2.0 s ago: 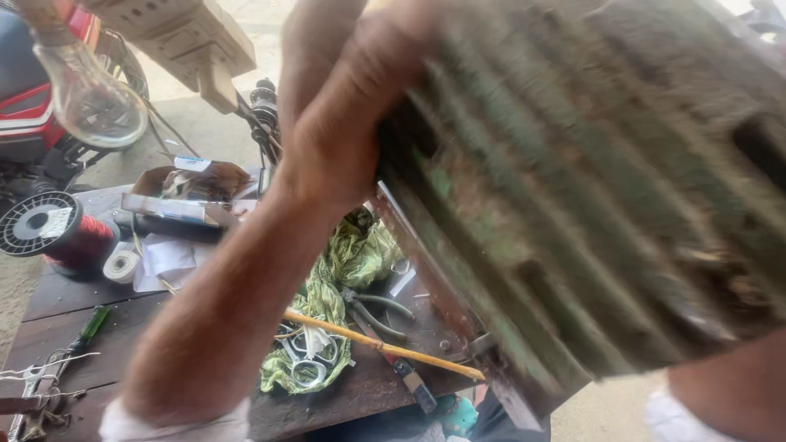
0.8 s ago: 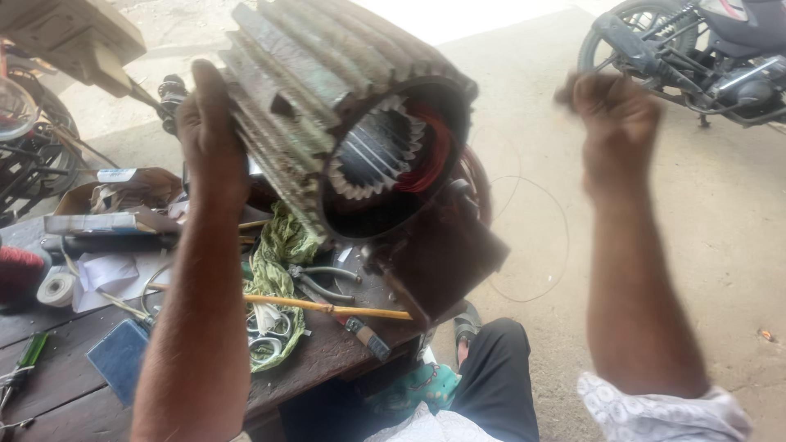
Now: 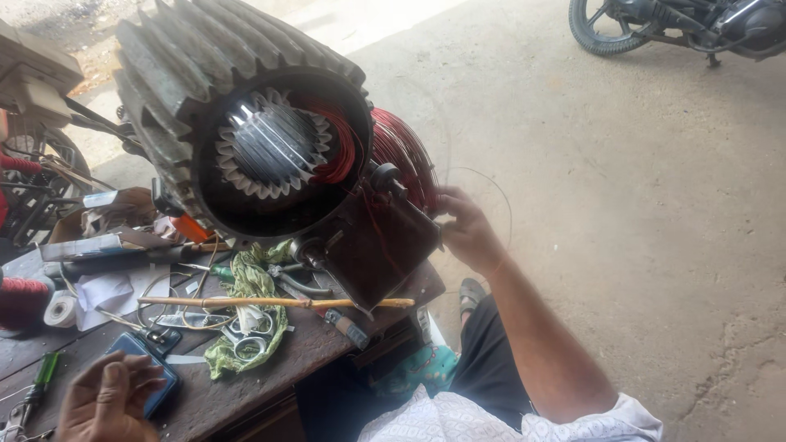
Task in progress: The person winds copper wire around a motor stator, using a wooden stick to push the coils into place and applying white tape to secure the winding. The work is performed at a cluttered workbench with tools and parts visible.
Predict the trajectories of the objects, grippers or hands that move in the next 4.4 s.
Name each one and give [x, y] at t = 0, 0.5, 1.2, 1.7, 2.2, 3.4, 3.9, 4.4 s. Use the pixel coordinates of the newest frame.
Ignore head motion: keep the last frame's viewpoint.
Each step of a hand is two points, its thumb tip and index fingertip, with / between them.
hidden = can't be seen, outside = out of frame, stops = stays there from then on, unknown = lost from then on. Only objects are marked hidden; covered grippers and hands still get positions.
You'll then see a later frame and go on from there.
red copper wire coil: [411, 162] [414, 121] [483, 103] [517, 83] [593, 224] [428, 195] [522, 143] [510, 128]
left hand: [114, 365]/[124, 366] [160, 366]/[169, 362] [436, 272]/[410, 177] [503, 93]/[490, 84] [603, 155]/[594, 144] [305, 309]/[365, 315] [391, 242]/[429, 273] [430, 165]/[456, 192]
right hand: [442, 228]/[422, 205] [452, 145]/[438, 154] [437, 172]/[433, 161] [465, 217]/[471, 201] [563, 190]/[689, 96] [479, 178]/[479, 166] [437, 221]/[432, 209] [433, 166]/[428, 161]

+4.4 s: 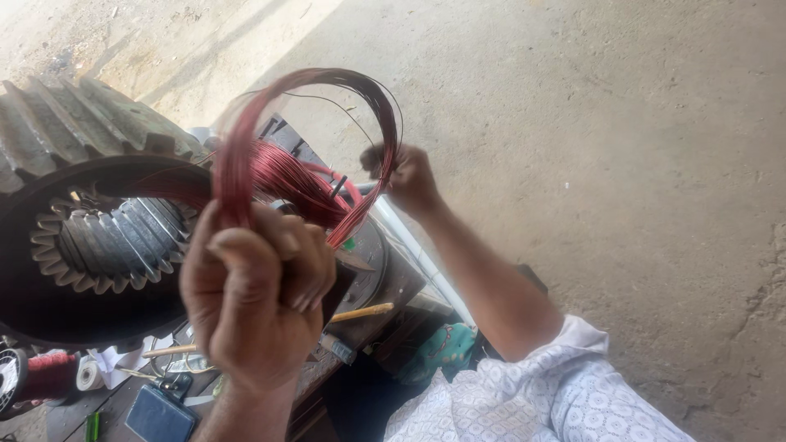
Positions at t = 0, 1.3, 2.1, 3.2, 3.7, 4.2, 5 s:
red copper wire coil: [307, 166] [195, 289] [208, 330] [256, 367] [299, 407] [305, 398] [181, 363]
left hand: [215, 239]/[284, 245] outside outside outside outside outside/[273, 431] [19, 424]/[107, 430]
right hand: [371, 163]/[364, 159] [339, 127]/[331, 115] [333, 177]/[316, 173] [387, 215]/[384, 200] [160, 215]/[153, 197] [213, 190]/[202, 170] [279, 261]/[281, 269]

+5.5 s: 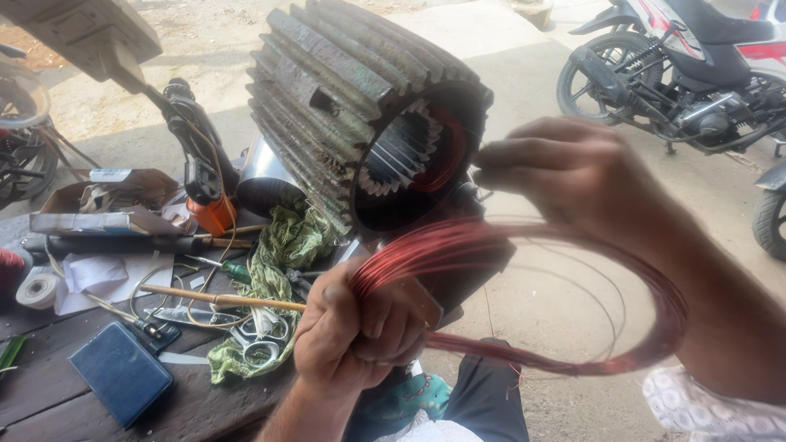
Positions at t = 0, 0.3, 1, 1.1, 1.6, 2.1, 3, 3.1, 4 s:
red copper wire coil: [518, 295] [500, 252] [481, 246] [491, 260] [525, 283] [533, 284] [453, 290] [443, 298] [414, 304]
left hand: [325, 297]/[371, 331] [391, 279]/[416, 311] [351, 298]/[384, 295] [386, 323]/[406, 304] [472, 279]/[506, 292] [527, 428]/[553, 292] [473, 353]/[470, 257] [475, 358]/[472, 259] [447, 362]/[426, 254]
right hand: [497, 176]/[491, 180] [524, 275]/[533, 181] [580, 238]/[556, 214] [579, 230]/[574, 205] [511, 271]/[508, 218] [530, 237]/[515, 225] [522, 316]/[513, 304] [528, 309]/[521, 300] [606, 327]/[594, 321]

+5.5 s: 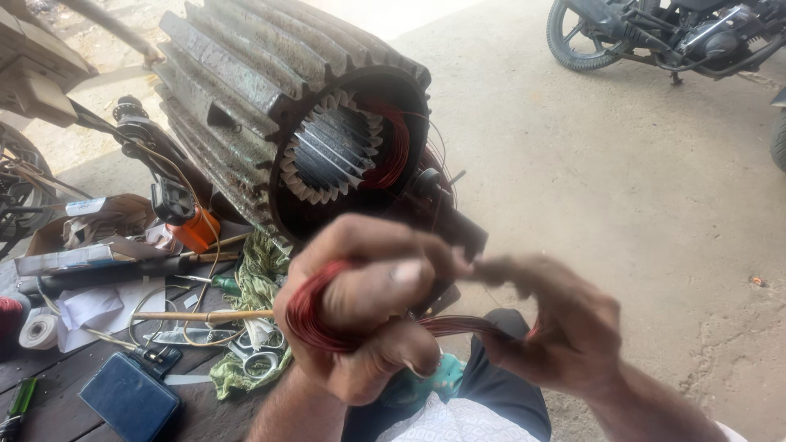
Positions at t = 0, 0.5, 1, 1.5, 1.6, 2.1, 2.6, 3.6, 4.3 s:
finned metal motor stator: [292, 120] [292, 120] [292, 120] [309, 117] [316, 115] [306, 119] [306, 119] [296, 115] hidden
red copper wire coil: [411, 313] [439, 287] [408, 273] [478, 192] [495, 178] [497, 201] [490, 225] [508, 133] [522, 114]
brown metal swivel stand: [445, 233] [445, 233] [445, 233] [415, 256] [429, 248] [457, 228] stops
left hand: [424, 366]/[421, 271] [437, 406]/[437, 307] [402, 373]/[398, 267] [417, 304]/[409, 272] [443, 291]/[434, 260] [454, 292]/[379, 231] [425, 303]/[445, 259] [187, 124]/[204, 113] unknown
right hand: [476, 327]/[491, 267] [415, 369]/[393, 319] [380, 334]/[379, 305] [449, 226]/[446, 230] [459, 214]/[455, 217] [472, 255]/[467, 252] [445, 275]/[436, 263] [447, 166]/[445, 155] [431, 163]/[429, 159]

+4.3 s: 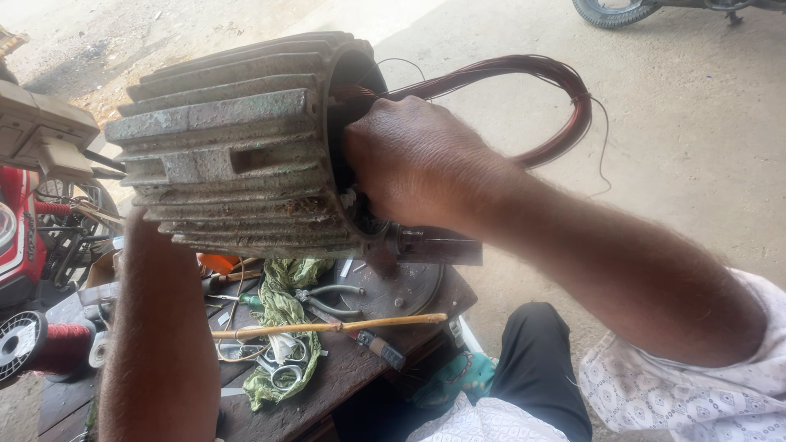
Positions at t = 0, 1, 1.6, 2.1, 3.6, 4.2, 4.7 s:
finned metal motor stator: hidden hidden hidden hidden [242, 147] [227, 158] [201, 174]
red copper wire coil: [473, 113] [460, 124] [441, 140] [433, 137] [415, 124] [414, 117] [386, 135]
right hand: [382, 180]/[381, 176] [416, 190]/[410, 179] [389, 195]/[384, 177] [442, 177]/[395, 185] [388, 193]/[377, 180] [398, 183]/[384, 181] [378, 188]/[374, 188]

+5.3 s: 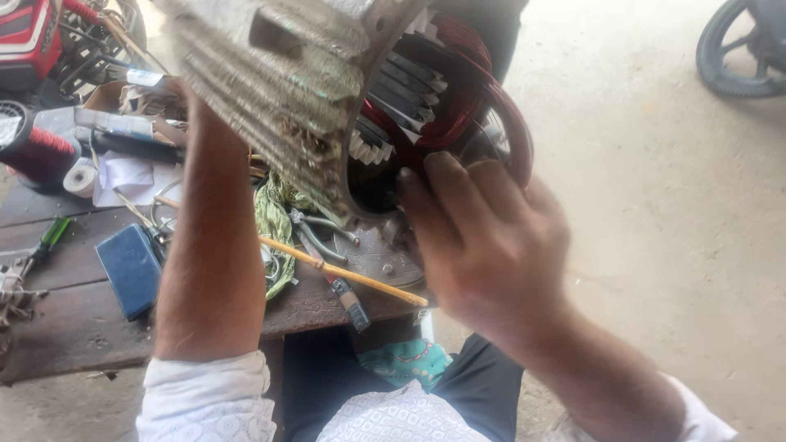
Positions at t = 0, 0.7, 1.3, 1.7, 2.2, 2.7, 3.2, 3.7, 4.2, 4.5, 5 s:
finned metal motor stator: [338, 80] [383, 63] [372, 54] [362, 62] [374, 56] [377, 74] [363, 83] [353, 88] [352, 96] [395, 81] [447, 57]
red copper wire coil: [467, 117] [516, 112] [531, 99] [512, 132] [522, 133] [526, 155] [505, 150] [482, 144] [463, 131] [507, 82] [549, 119]
left hand: [249, 14]/[268, 28] [280, 30]/[293, 37] [278, 31]/[298, 33] [264, 23]/[284, 19] [265, 16]/[287, 11] [281, 27]/[298, 25] [238, 11]/[265, 14] [180, 17]/outside [263, 34]/[280, 18] [254, 22]/[287, 31] [290, 17]/[311, 12]
right hand: [413, 191]/[411, 177] [414, 191]/[407, 170] [421, 168]/[407, 169] [487, 179]/[495, 168] [477, 137]/[479, 114] [567, 162]/[572, 156] [448, 208]/[459, 177] [437, 183]/[432, 166] [424, 169]/[419, 172] [407, 172]/[422, 145] [311, 294]/[311, 274]

